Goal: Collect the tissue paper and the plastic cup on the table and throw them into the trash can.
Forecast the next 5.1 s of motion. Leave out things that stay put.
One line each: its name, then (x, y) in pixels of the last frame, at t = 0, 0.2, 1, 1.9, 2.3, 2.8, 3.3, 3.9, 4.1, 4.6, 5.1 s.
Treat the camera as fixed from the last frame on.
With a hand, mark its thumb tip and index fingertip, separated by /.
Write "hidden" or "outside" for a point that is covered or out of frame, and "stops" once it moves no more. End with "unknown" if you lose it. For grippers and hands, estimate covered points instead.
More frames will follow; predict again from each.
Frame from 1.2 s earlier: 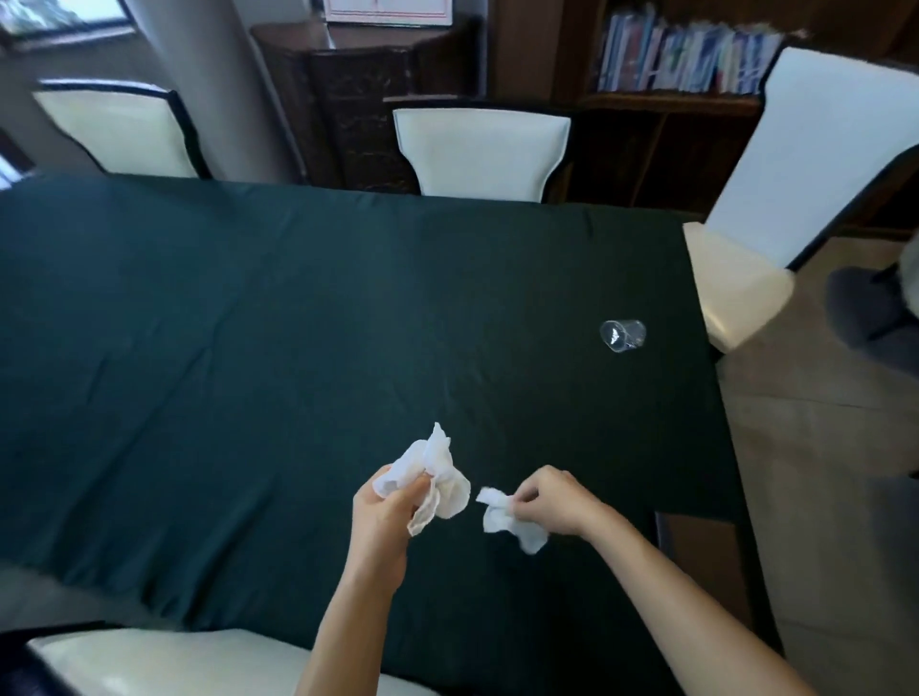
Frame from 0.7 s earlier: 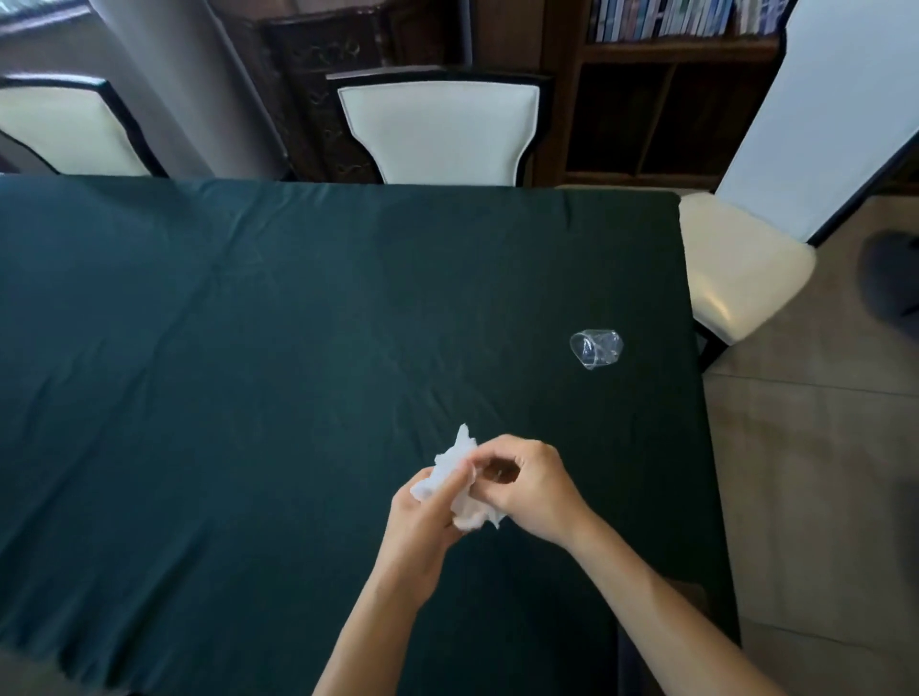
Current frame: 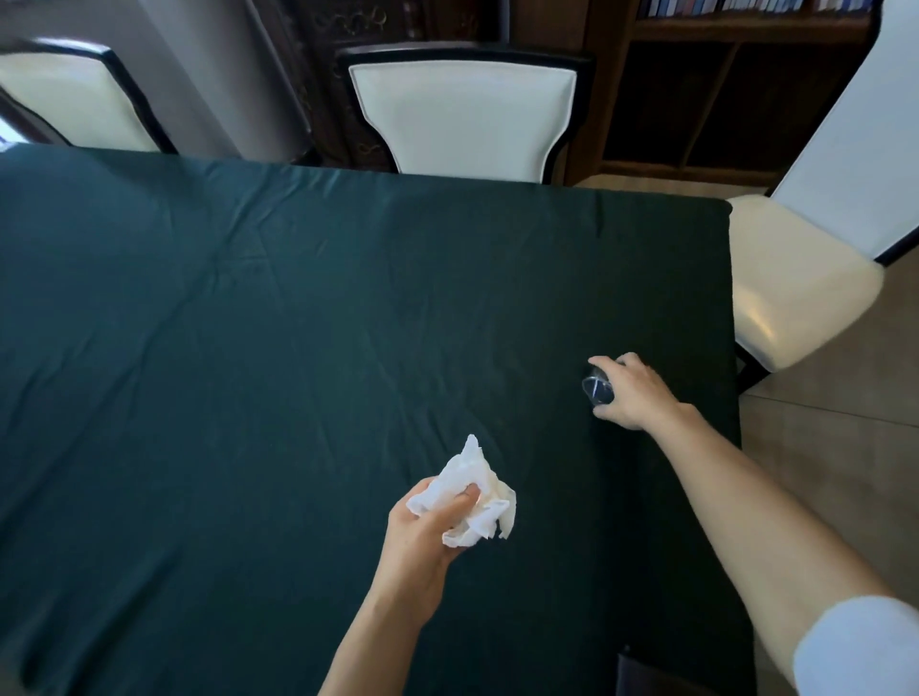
large crumpled white tissue: (471, 495) (445, 501) outside hidden outside outside outside outside outside outside outside
clear plastic cup: (600, 385) (539, 400) outside hidden hidden hidden hidden outside outside outside hidden
left hand: (475, 500)/(466, 529) (457, 502)/(453, 526) outside outside outside outside outside outside outside outside outside
right hand: (599, 412)/(595, 362) (518, 387)/(536, 396) outside outside outside outside outside outside outside outside outside

